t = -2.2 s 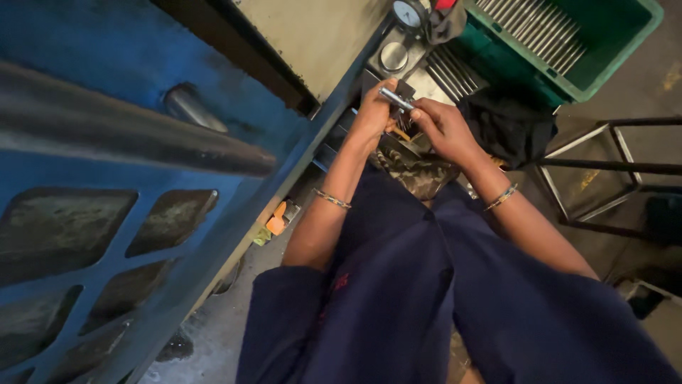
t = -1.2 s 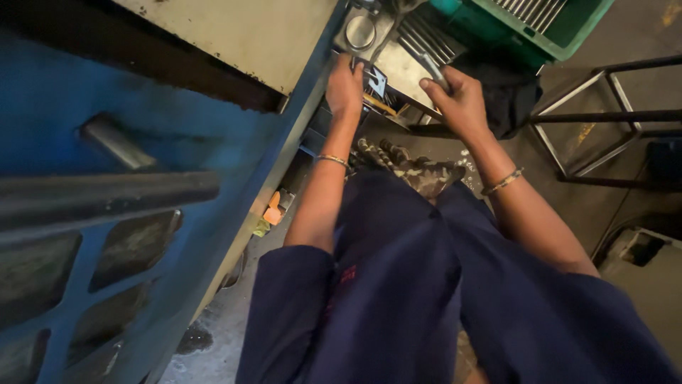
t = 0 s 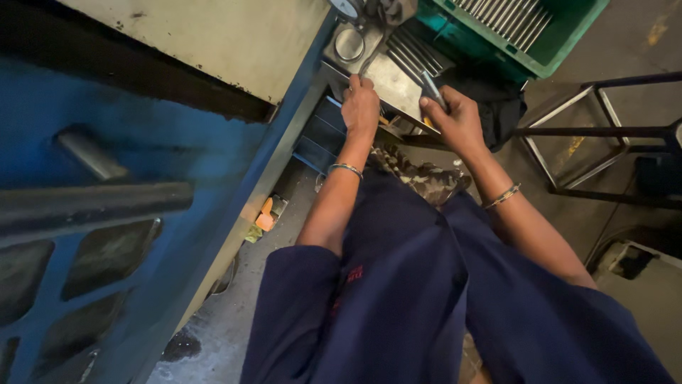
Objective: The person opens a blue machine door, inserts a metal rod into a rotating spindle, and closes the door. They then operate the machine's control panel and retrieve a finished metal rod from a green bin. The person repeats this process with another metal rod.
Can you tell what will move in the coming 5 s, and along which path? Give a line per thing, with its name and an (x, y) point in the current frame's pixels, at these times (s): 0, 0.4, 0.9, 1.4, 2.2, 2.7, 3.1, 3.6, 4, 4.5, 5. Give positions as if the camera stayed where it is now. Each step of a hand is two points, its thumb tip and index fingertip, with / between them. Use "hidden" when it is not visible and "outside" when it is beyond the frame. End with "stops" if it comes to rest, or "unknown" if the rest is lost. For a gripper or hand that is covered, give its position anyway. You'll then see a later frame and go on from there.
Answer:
machined steel rod: (435, 92) (425, 74) (378, 119) (368, 126) (371, 116) (385, 123) (422, 110) (450, 106) (452, 98) (435, 73) (492, 5)
flat dark metal snap gauge: (362, 81) (368, 86) (361, 104) (362, 106) (372, 108) (385, 112) (381, 98) (373, 83) (392, 82) (420, 80) hidden
left hand: (369, 86)/(366, 85) (362, 83)/(362, 82) (346, 89)/(362, 103) (351, 90)/(362, 109) (363, 93)/(374, 113) (375, 92)/(388, 106) (372, 71)/(377, 81) (379, 86)/(378, 85) (379, 86)/(380, 87) (417, 81)/(417, 72) (423, 38)/(425, 24)
right hand: (424, 101)/(431, 111) (427, 93)/(420, 86) (386, 130)/(385, 124) (375, 135)/(375, 128) (381, 126)/(380, 129) (381, 139)/(379, 116) (407, 120)/(420, 124) (438, 117)/(443, 123) (448, 110)/(443, 109) (436, 73)/(432, 69) (491, 6)/outside

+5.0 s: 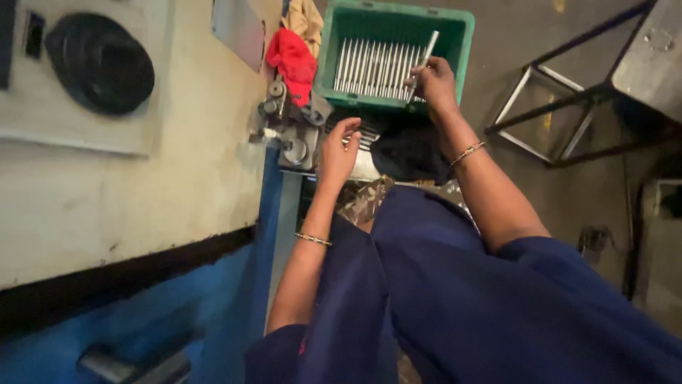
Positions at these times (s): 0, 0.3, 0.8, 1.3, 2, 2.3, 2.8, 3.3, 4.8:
machined steel rod: (422, 66) (421, 76) (412, 99) hidden hidden hidden hidden hidden hidden
left hand: (358, 133)/(356, 118) (380, 113)/(382, 90) (389, 114)/(393, 94) (391, 112)/(394, 109) (373, 114)/(364, 120) (375, 128)/(366, 134) (376, 121)/(366, 129) (381, 133)/(371, 139) (402, 127)/(395, 127)
right hand: (421, 69)/(422, 57) (415, 78)/(424, 64) (408, 102)/(413, 83) (395, 113)/(397, 106) (368, 106)/(363, 100) (369, 109)/(364, 101) (377, 113)/(373, 105) (377, 110)/(374, 101) (410, 126)/(420, 117)

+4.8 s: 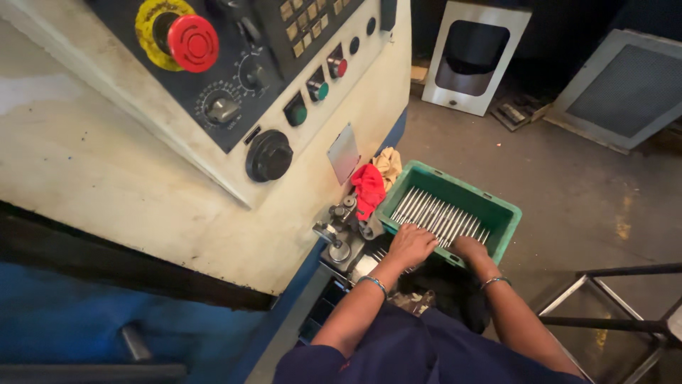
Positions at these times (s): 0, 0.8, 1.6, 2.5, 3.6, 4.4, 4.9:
machined steel rod: hidden hidden hidden hidden (401, 248) (386, 237) (377, 241)
left hand: (436, 242)/(430, 241) (441, 242)/(436, 233) (424, 239)/(438, 221) (417, 235)/(432, 217) (402, 242)/(385, 224) (382, 230)/(388, 228) (372, 239)/(381, 235)
right hand: (442, 249)/(453, 245) (448, 247)/(462, 245) (456, 235)/(464, 244) (419, 269)/(419, 259) (404, 258)/(405, 244) (389, 249)/(388, 238) (382, 252)/(379, 238)

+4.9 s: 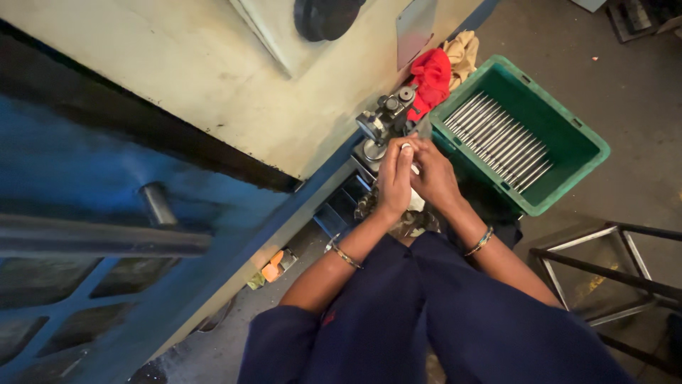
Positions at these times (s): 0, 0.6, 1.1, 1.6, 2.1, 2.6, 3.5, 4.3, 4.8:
machined steel rod: (407, 153) (383, 188) (307, 243) (256, 267) (159, 310) (9, 339) outside outside outside
left hand: (407, 148)/(417, 147) (380, 193)/(389, 189) (267, 263)/(278, 242) (213, 289)/(206, 269) (102, 337)/(78, 333) outside outside outside outside
right hand: (406, 166)/(407, 150) (376, 189)/(380, 178) (295, 238)/(296, 217) (256, 265)/(249, 252) (158, 306)/(156, 286) outside outside outside outside

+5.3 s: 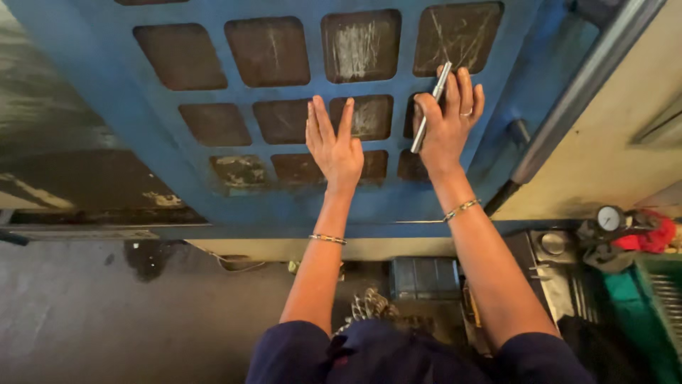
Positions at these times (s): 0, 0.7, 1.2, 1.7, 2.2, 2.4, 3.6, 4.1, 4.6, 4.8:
machined steel rod: (430, 108) (431, 107) (431, 108) (431, 103) (429, 100) (430, 100) (431, 105) (437, 102) (439, 96) (440, 96)
left hand: (348, 138)/(348, 102) (348, 137)/(340, 101) (346, 132)/(350, 99) (346, 130)/(350, 99) (351, 125)/(353, 95) (350, 127)/(351, 97) (342, 94)/(305, 54) (333, 100)/(310, 63) stops
right hand: (420, 103)/(421, 101) (415, 105)/(419, 97) (415, 100)/(420, 95) (403, 102)/(419, 89) (396, 101)/(420, 84) (398, 102)/(422, 85) (403, 104)/(422, 96) (407, 98)/(427, 93) (411, 93)/(429, 84) (411, 93)/(429, 83)

